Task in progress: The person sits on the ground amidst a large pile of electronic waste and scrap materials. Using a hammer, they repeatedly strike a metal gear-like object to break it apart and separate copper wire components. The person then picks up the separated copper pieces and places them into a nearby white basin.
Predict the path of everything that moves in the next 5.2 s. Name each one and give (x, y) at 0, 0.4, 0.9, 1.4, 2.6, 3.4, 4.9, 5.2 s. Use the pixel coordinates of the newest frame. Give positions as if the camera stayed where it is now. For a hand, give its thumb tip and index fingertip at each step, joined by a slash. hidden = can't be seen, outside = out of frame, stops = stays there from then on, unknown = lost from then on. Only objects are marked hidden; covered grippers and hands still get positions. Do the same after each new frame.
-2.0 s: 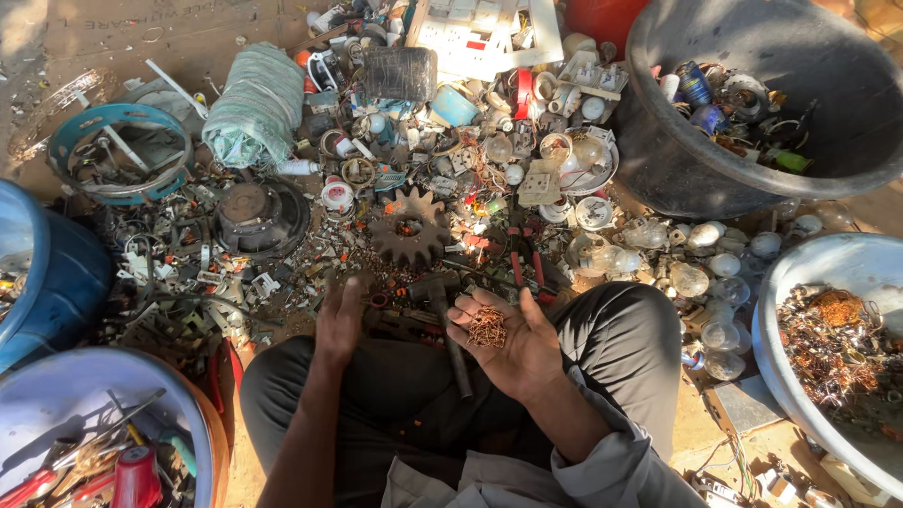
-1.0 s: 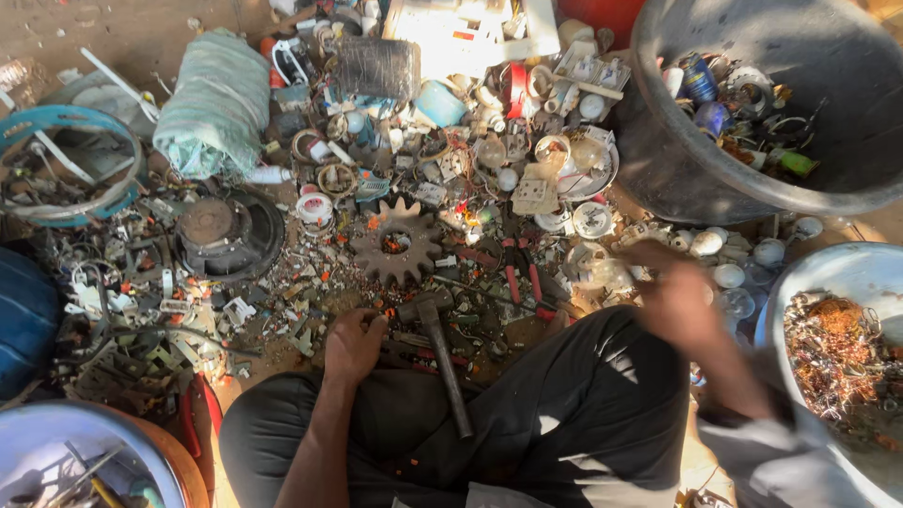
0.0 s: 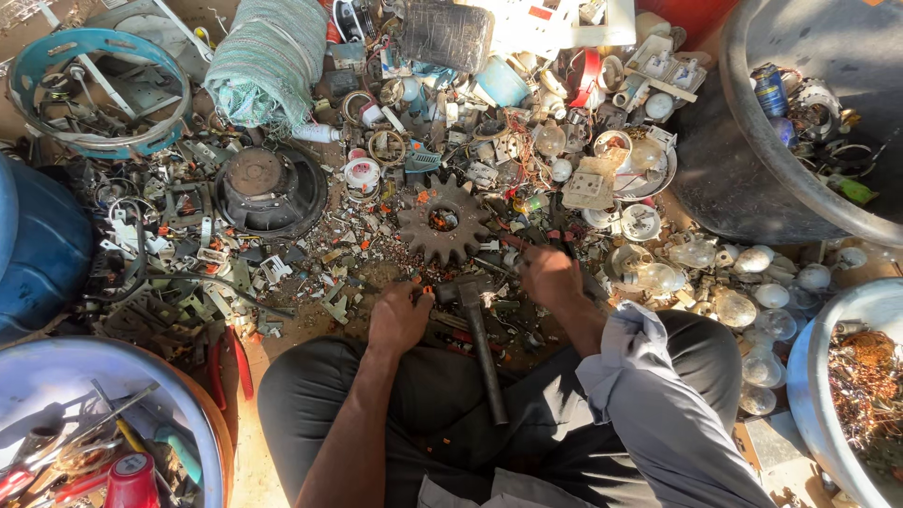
small electrical part with metal contacts: hidden (493, 258) (498, 244) (501, 259) (496, 249) (487, 248) (470, 270) (465, 267)
left hand: (429, 297)/(415, 288) (496, 299)/(486, 282) (492, 278)/(489, 286) (499, 260)/(510, 263) (487, 245)/(491, 229) (461, 240)/(463, 231) (468, 282)/(472, 267) (455, 269)/(461, 267)
right hand: (521, 269)/(532, 265) (507, 273)/(513, 261) (512, 261)/(507, 249) (510, 259)/(519, 223) (513, 271)/(501, 254) (507, 264)/(498, 255) (479, 281)/(474, 264) (482, 271)/(472, 257)

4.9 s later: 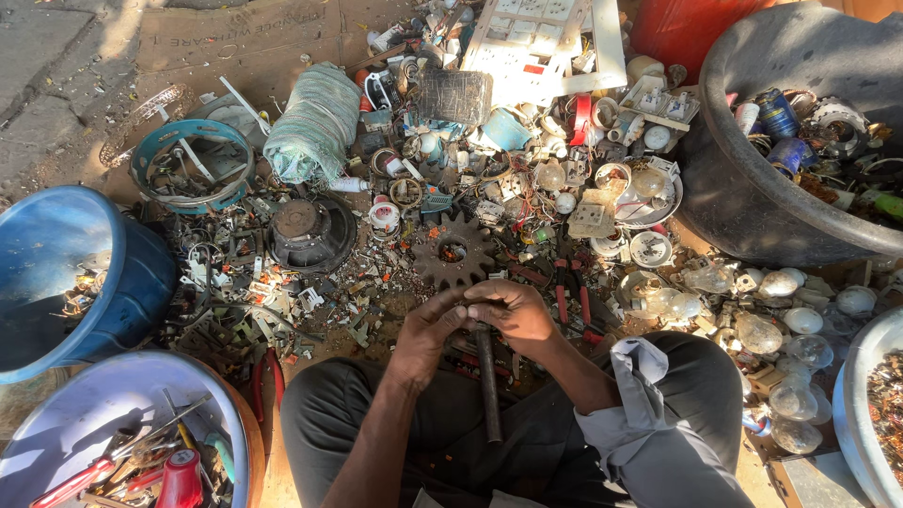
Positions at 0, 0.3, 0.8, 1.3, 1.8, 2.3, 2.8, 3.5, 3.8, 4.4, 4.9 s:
metal hammer: (484, 356) (484, 356) (484, 356) (471, 346) (461, 333) (411, 238) (401, 250) (411, 236) (401, 235) (398, 248) (417, 242)
small electrical part with metal contacts: (464, 301) (463, 298) (494, 290) (443, 266) (446, 264) hidden hidden hidden hidden hidden hidden
left hand: (460, 311)/(466, 297) (450, 299)/(457, 298) (441, 217)/(438, 212) (430, 304)/(426, 294) (438, 286)/(423, 280) (433, 285)/(422, 282) (433, 289)/(425, 281) (433, 284)/(433, 281) (432, 285)/(429, 279) (430, 285)/(428, 276) (438, 284)/(431, 278)
right hand: (473, 310)/(468, 295) (481, 302)/(471, 289) (491, 304)/(493, 286) (465, 362)/(486, 334) (475, 344)/(478, 345) (460, 304)/(464, 260) (461, 308)/(460, 267) (467, 296)/(480, 259) (461, 301)/(469, 263) (459, 303)/(456, 267) (466, 297)/(476, 266)

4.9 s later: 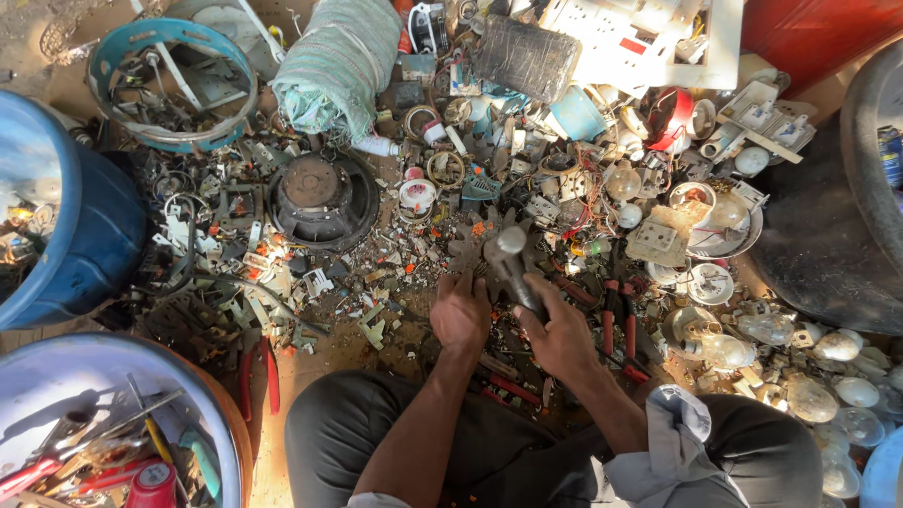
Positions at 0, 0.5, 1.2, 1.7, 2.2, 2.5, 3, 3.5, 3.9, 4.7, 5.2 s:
left hand: (477, 285)/(469, 277) (474, 278)/(470, 283) (470, 282)/(466, 286) (470, 284)/(467, 289) (468, 284)/(464, 288) (468, 287)/(465, 295) (467, 292)/(463, 295) (464, 297)/(458, 290) (467, 300)/(460, 297) (458, 279)/(461, 279) (458, 295)/(455, 288)

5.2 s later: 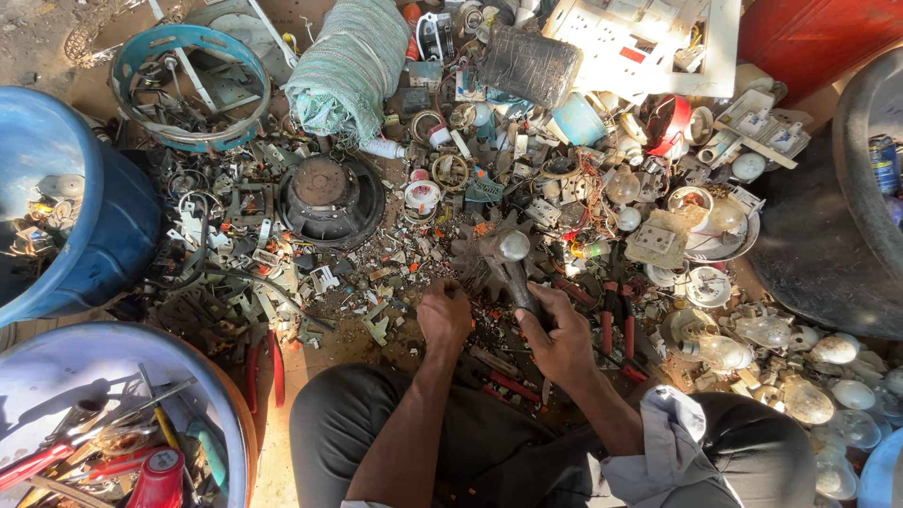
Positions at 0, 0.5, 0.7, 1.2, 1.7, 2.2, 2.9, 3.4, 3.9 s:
metal hammer: (516, 278) (516, 275) (516, 273) (511, 278) (524, 270) (538, 268) (509, 298) (562, 292) (551, 275)
right hand: (522, 315)/(532, 288) (520, 312)/(529, 285) (522, 312)/(532, 283) (519, 314)/(526, 286) (531, 306)/(538, 283) (543, 307)/(554, 282) (513, 327)/(521, 304) (544, 330)/(542, 321) (547, 314)/(561, 286)

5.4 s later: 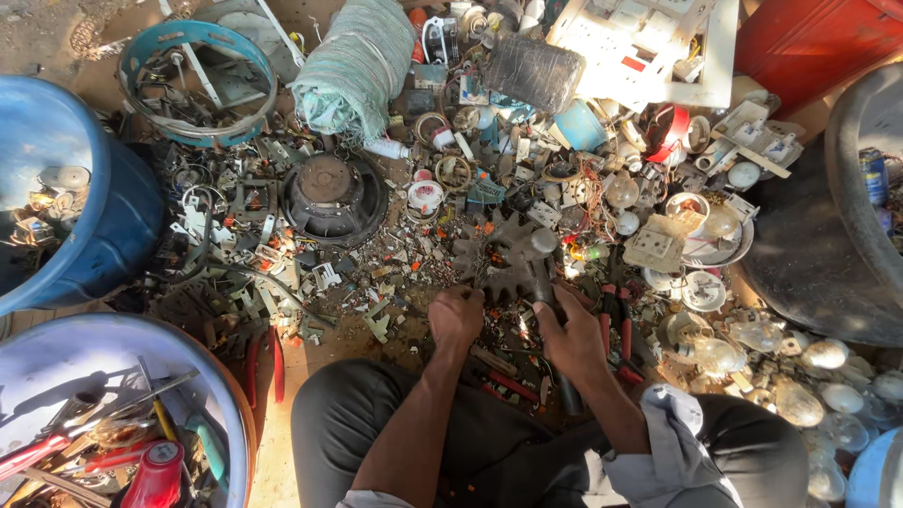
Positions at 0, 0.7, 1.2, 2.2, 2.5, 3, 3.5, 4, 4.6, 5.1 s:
metal hammer: (543, 286) (534, 299) (539, 297) (528, 285) (525, 286) (537, 280) (546, 278) (522, 285) (544, 273) (536, 285)
small electrical part with metal contacts: (481, 268) (476, 258) (475, 254) (468, 253) stops
left hand: (476, 295)/(470, 290) (480, 286)/(466, 261) (483, 285)/(484, 271) (493, 280)/(481, 282) (486, 278)/(481, 280) (482, 281)/(481, 276) (479, 284)/(478, 282) (486, 283)/(480, 281) (478, 284)/(479, 279) (475, 282)/(476, 278)
right hand: (540, 308)/(549, 289) (517, 313)/(527, 318) (522, 309)/(529, 316) (529, 323)/(547, 289) (529, 325)/(545, 290) (538, 319)/(555, 284) (541, 316)/(563, 284) (527, 330)/(541, 288) (540, 317)/(561, 282) (533, 321)/(554, 286)

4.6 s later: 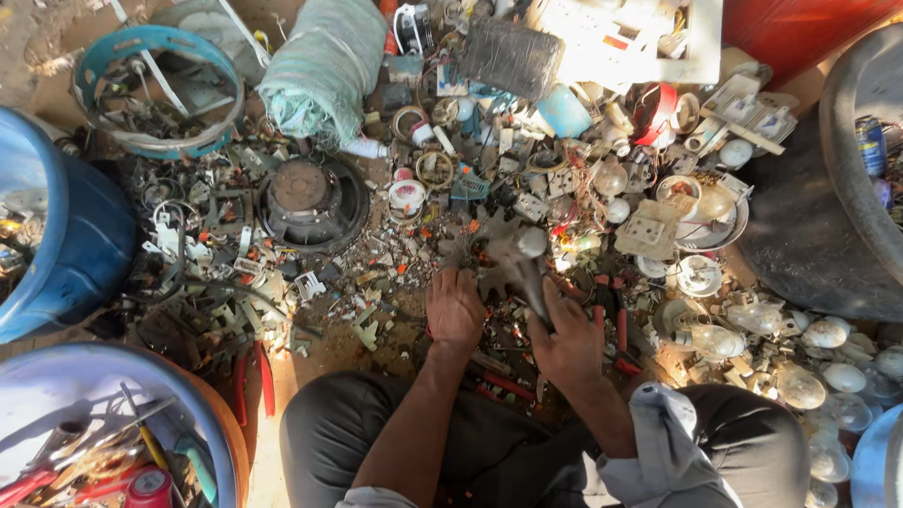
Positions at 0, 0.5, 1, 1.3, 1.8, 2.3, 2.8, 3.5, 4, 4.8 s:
metal hammer: (531, 272) (521, 286) (510, 294) (535, 281) (530, 281) (526, 285) (576, 276) (522, 285) (537, 282) (525, 320)
small electrical part with metal contacts: (453, 254) (451, 257) (452, 260) (453, 257) (455, 260) hidden hidden hidden hidden (466, 273)
left hand: (466, 285)/(466, 280) (462, 284)/(464, 279) (461, 286)/(463, 284) (453, 290)/(450, 282) (455, 285)/(445, 278) (433, 317)/(428, 310) (440, 320)/(438, 314) (445, 322)/(444, 320) (447, 306)/(440, 302) (461, 283)/(459, 273)
right hand: (528, 317)/(548, 281) (521, 322)/(540, 286) (517, 330)/(527, 293) (533, 318)/(552, 286) (529, 312)/(546, 280) (524, 318)/(544, 283) (542, 315)/(558, 300) (514, 316)/(526, 283) (532, 321)/(544, 293) (522, 331)/(524, 321)

